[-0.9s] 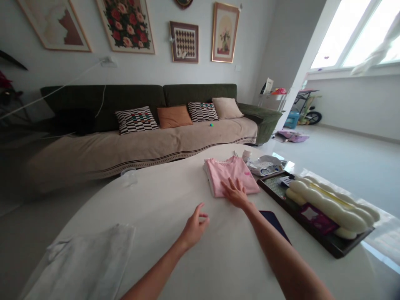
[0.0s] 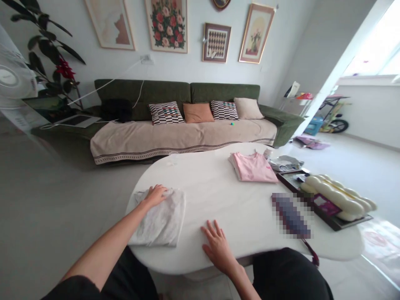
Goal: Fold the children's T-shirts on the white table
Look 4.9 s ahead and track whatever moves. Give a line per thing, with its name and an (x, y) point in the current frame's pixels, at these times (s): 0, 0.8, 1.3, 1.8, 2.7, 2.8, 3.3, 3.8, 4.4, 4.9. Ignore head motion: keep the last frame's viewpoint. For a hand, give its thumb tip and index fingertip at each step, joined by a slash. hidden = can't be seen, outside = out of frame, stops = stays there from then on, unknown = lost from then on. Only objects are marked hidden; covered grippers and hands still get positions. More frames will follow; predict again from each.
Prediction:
grey T-shirt with blue lettering: (159, 217) (155, 231) (183, 204) (208, 180) (206, 220) (206, 220) (205, 223) (205, 214) (202, 214) (205, 212)
left hand: (165, 197)/(168, 194) (159, 295)/outside unknown
right hand: (209, 248)/(202, 229) (197, 258)/(191, 256) unknown

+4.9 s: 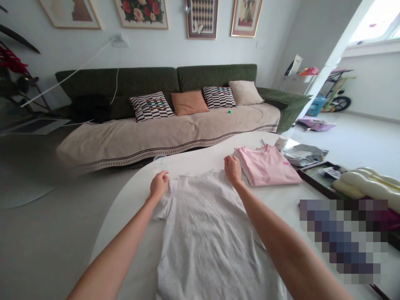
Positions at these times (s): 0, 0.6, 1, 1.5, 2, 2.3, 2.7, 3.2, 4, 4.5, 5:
grey T-shirt with blue lettering: (209, 238) (207, 257) (211, 262) (214, 264) (216, 257) (216, 254) (232, 258) (229, 255) (225, 247) stops
left hand: (171, 178)/(172, 175) (191, 214)/(188, 196) (196, 299)/(194, 260) (150, 225)/(149, 217) (156, 198)/(154, 197) (153, 201)/(152, 199) (176, 181)/(172, 174) (181, 183)/(184, 174) (177, 180)/(179, 180) (171, 177)/(174, 179) (196, 196)/(194, 185)
right hand: (224, 163)/(222, 163) (218, 229)/(219, 208) (259, 271)/(263, 243) outside outside outside outside outside unknown

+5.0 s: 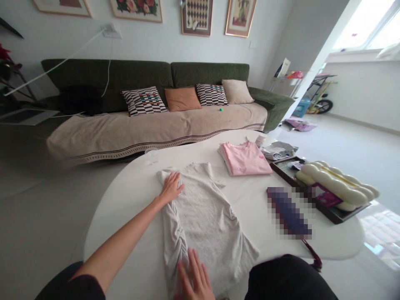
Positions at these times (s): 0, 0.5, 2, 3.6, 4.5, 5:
grey T-shirt with blue lettering: (201, 223) (203, 229) (192, 224) (192, 223) (191, 225) (191, 221)
left hand: (182, 183)/(181, 174) (222, 183)/(220, 178) (192, 166)/(192, 162) (197, 170)/(193, 164) (206, 180)/(197, 168) outside/(200, 258)

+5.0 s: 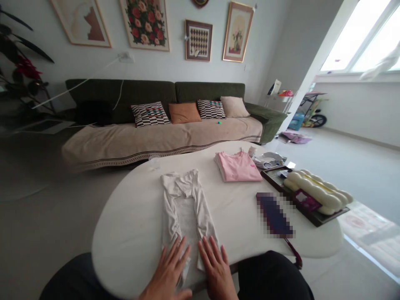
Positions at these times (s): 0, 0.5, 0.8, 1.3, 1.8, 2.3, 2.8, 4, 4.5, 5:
grey T-shirt with blue lettering: (186, 218) (184, 226) (184, 229) (173, 285) (181, 237) (182, 235) (179, 238) (160, 291) (180, 238) (180, 235)
left hand: (189, 294)/(192, 249) (158, 298)/(185, 267) outside/(182, 276) outside (168, 211)/(167, 211) (167, 208)/(169, 202) (164, 212)/(159, 211) outside (167, 208)/(168, 205) (175, 211)/(176, 199)
right hand: (215, 269)/(200, 244) (216, 273)/(197, 249) (217, 289)/(196, 256) outside (198, 206)/(200, 204) (201, 207)/(197, 201) (203, 212)/(203, 211) outside (198, 204)/(197, 203) (194, 211)/(194, 197)

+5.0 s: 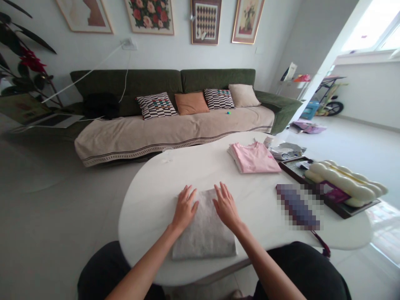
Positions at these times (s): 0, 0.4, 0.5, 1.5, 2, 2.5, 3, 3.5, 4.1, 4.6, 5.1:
grey T-shirt with blue lettering: (204, 225) (205, 226) (206, 227) (206, 226) (203, 226) (200, 226) (212, 235) (199, 262) (219, 229) (222, 237) (242, 228)
left hand: (198, 203)/(197, 190) (210, 214)/(209, 198) (217, 213)/(217, 197) (223, 210)/(222, 197) (214, 205)/(214, 192) (195, 206)/(192, 193) (184, 219)/(179, 211) (163, 242)/(173, 224) (186, 228)/(186, 223) (205, 234)/(203, 232) (228, 230)/(221, 217)
right hand: (216, 202)/(214, 188) (230, 214)/(227, 208) (237, 226)/(233, 225) (242, 249)/(240, 239) (217, 237)/(219, 219) (208, 219)/(213, 201) (183, 256)/(194, 224) (196, 250)/(188, 223) (246, 209)/(245, 209) (241, 225)/(244, 227) (262, 225)/(255, 212)

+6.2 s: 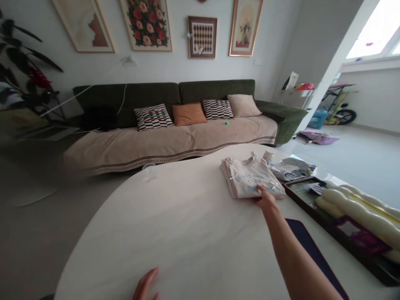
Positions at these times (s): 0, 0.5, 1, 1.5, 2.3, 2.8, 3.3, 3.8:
pink T-shirt: hidden (239, 210) outside hidden outside hidden hidden hidden
grey T-shirt with blue lettering: hidden (240, 197) (209, 290) hidden outside outside stops
white T-shirt with pink print: hidden hidden hidden hidden (100, 249) outside hidden hidden
white T-shirt with blue picture: hidden hidden hidden outside (151, 228) (104, 254) outside hidden

